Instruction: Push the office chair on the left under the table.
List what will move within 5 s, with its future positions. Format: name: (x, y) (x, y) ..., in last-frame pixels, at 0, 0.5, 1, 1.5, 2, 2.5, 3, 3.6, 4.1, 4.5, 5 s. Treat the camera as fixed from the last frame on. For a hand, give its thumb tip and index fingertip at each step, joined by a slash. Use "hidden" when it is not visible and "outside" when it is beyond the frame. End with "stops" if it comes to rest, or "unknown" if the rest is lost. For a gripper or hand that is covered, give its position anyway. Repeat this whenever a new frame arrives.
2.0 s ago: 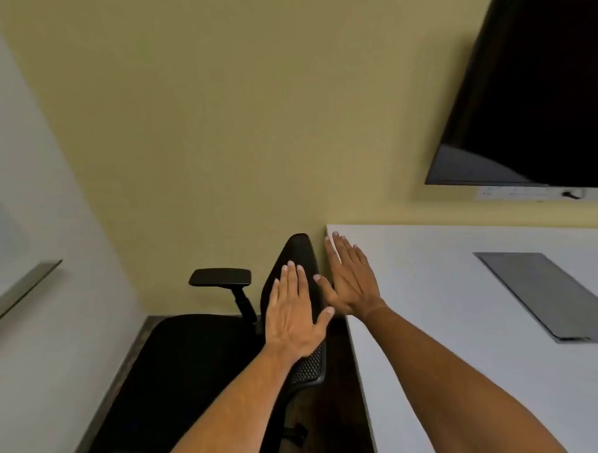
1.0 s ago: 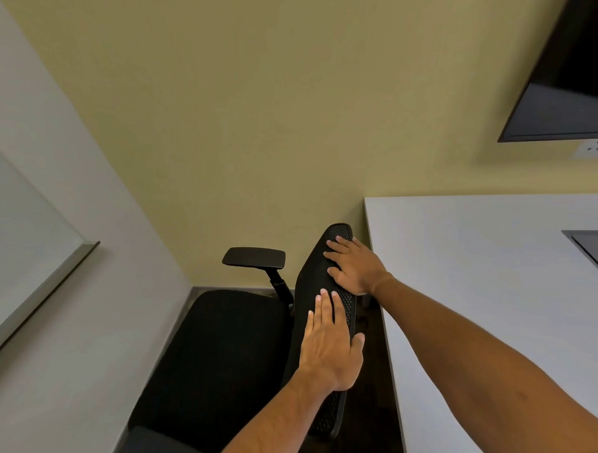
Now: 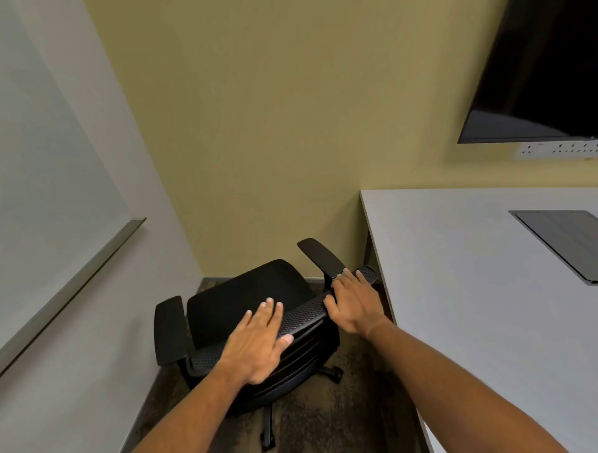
black office chair with mesh-topped slatted back: (266, 332) (249, 349) (236, 345) (257, 323) (296, 297) (314, 272) (327, 248) (343, 228) (346, 227) (340, 227) (336, 247)
left hand: (289, 333)/(280, 299) (234, 352)/(235, 309) (200, 325)/(213, 298) (229, 288)/(241, 273) (281, 268)/(287, 252) (313, 245)/(318, 231) (339, 229)/(346, 216) (359, 214)/(366, 203) (360, 212)/(367, 201) (362, 216)/(370, 203) (393, 228)/(410, 203)
right hand: (327, 294)/(333, 287) (300, 324)/(314, 332) (262, 348)/(281, 365) (234, 323)/(266, 325) (254, 292)/(301, 285) (290, 263)/(333, 261) (315, 237)/(357, 243) (334, 216)/(372, 223) (338, 215)/(375, 219) (341, 216)/(378, 218) (385, 226)/(433, 226)

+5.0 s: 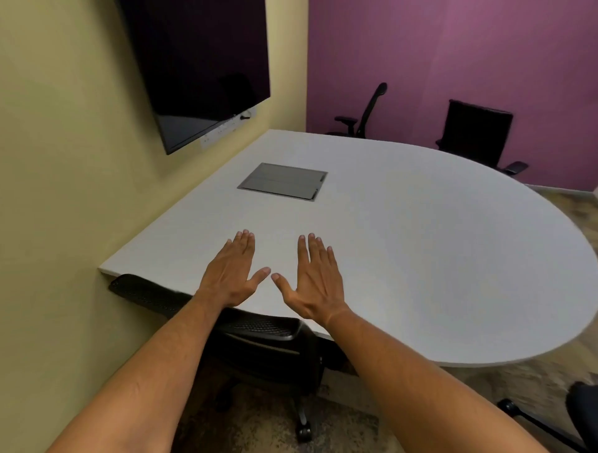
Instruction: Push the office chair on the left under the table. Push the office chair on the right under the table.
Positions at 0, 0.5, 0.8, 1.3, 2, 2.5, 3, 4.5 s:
left hand: (266, 265)/(248, 231) (418, 262)/(403, 219) (561, 274)/(537, 226) outside outside outside outside outside
right hand: (275, 271)/(303, 233) (436, 260)/(476, 231) (586, 277)/outside outside outside outside outside outside

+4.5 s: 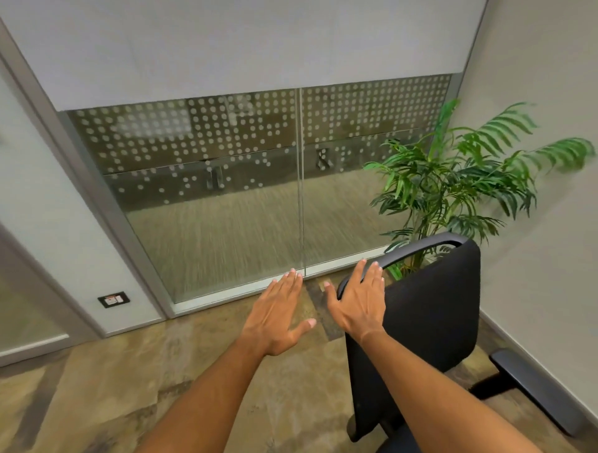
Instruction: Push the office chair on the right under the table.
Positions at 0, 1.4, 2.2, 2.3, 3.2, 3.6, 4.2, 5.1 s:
black office chair with grey top rail: (425, 360) (386, 340) (391, 361) (390, 360) (435, 392) (487, 447) outside outside
left hand: (314, 316)/(298, 270) (392, 277)/(419, 253) (372, 297)/(413, 293) (373, 298)/(413, 295) (427, 318)/(474, 326) (491, 356)/(545, 376) outside outside
right hand: (327, 279)/(367, 258) (333, 306)/(378, 284) (322, 342)/(382, 352) (323, 342)/(382, 354) (361, 355)/(422, 382) (405, 379)/(476, 431) (539, 423)/outside outside

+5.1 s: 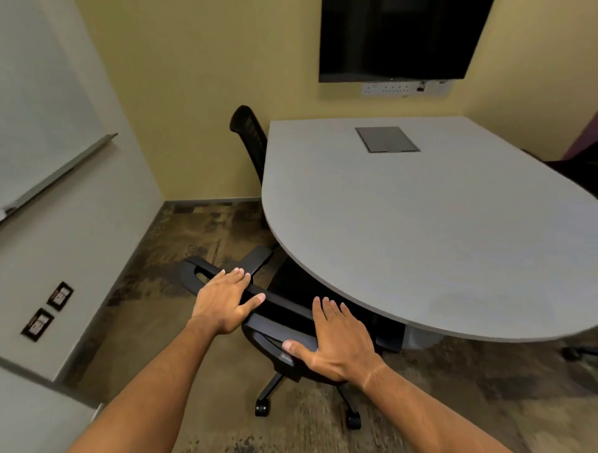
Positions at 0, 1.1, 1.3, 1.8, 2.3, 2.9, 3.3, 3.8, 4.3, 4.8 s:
black office chair with grey top rail: (294, 322) (251, 271) (243, 259) (229, 239) (234, 227) (212, 217) (210, 224) (222, 221) (239, 215) (237, 214)
left hand: (261, 293)/(248, 270) (231, 247)/(236, 230) (227, 233)/(236, 220) (217, 213)/(231, 202) (218, 203)/(234, 193) (215, 196)/(238, 188) (212, 203)/(235, 198) (222, 207)/(240, 204) (237, 201)/(257, 195) (237, 197)/(256, 190)
right hand: (286, 342)/(317, 293) (228, 278)/(277, 258) (222, 261)/(271, 251) (202, 236)/(253, 234) (197, 221)/(250, 224) (201, 207)/(245, 214) (219, 217)/(256, 234) (230, 215)/(266, 234) (260, 217)/(288, 226) (259, 212)/(285, 217)

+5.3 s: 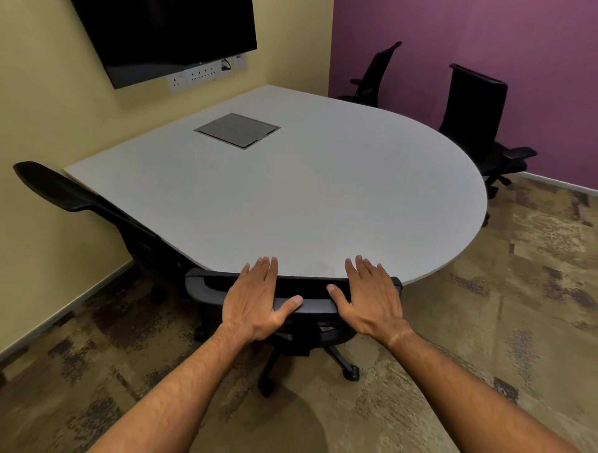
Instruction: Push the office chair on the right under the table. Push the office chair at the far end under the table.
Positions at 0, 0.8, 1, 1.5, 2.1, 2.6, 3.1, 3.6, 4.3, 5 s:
left hand: (300, 295)/(273, 257) (358, 256)/(340, 201) (396, 240)/(380, 183) (534, 203)/(519, 149) outside/(590, 109) (583, 105)/(567, 78) (569, 85)/(554, 64) (532, 73)/(517, 58) (491, 64)/(479, 55) (485, 61)/(473, 55)
right hand: (331, 285)/(350, 258) (385, 251)/(422, 208) (423, 242)/(467, 201) (559, 203)/outside outside outside (581, 92)/outside (538, 82)/(551, 64) (492, 72)/(502, 60) (483, 78)/(488, 72)

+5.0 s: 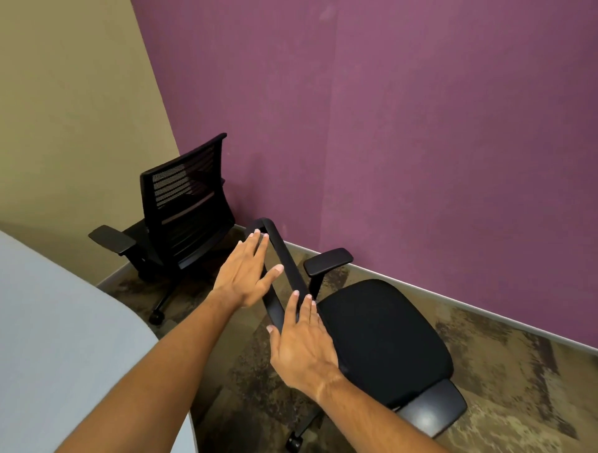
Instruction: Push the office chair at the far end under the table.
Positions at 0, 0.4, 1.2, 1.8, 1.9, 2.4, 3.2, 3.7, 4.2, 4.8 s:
black office chair with grey top rail: (341, 332) (340, 337) (357, 347) (354, 362) (351, 368) (339, 383) (321, 377) (301, 366) (298, 352) (298, 338)
left hand: (281, 262)/(264, 233) (304, 299)/(292, 257) (337, 335)/(315, 312) (347, 371)/(322, 365) (351, 384)/(321, 379) (363, 445)/outside (412, 411)/(387, 451) (373, 361)/(360, 404) (365, 334)/(358, 368) (373, 298)/(374, 329)
right hand: (270, 326)/(296, 291) (314, 368)/(331, 319) (445, 387)/(443, 357) (488, 399)/(485, 396) (489, 405)/(484, 398) (483, 415)/(463, 384) (448, 327)/(427, 311) (403, 294)/(384, 280) (383, 270)/(363, 261) (367, 241)/(351, 244)

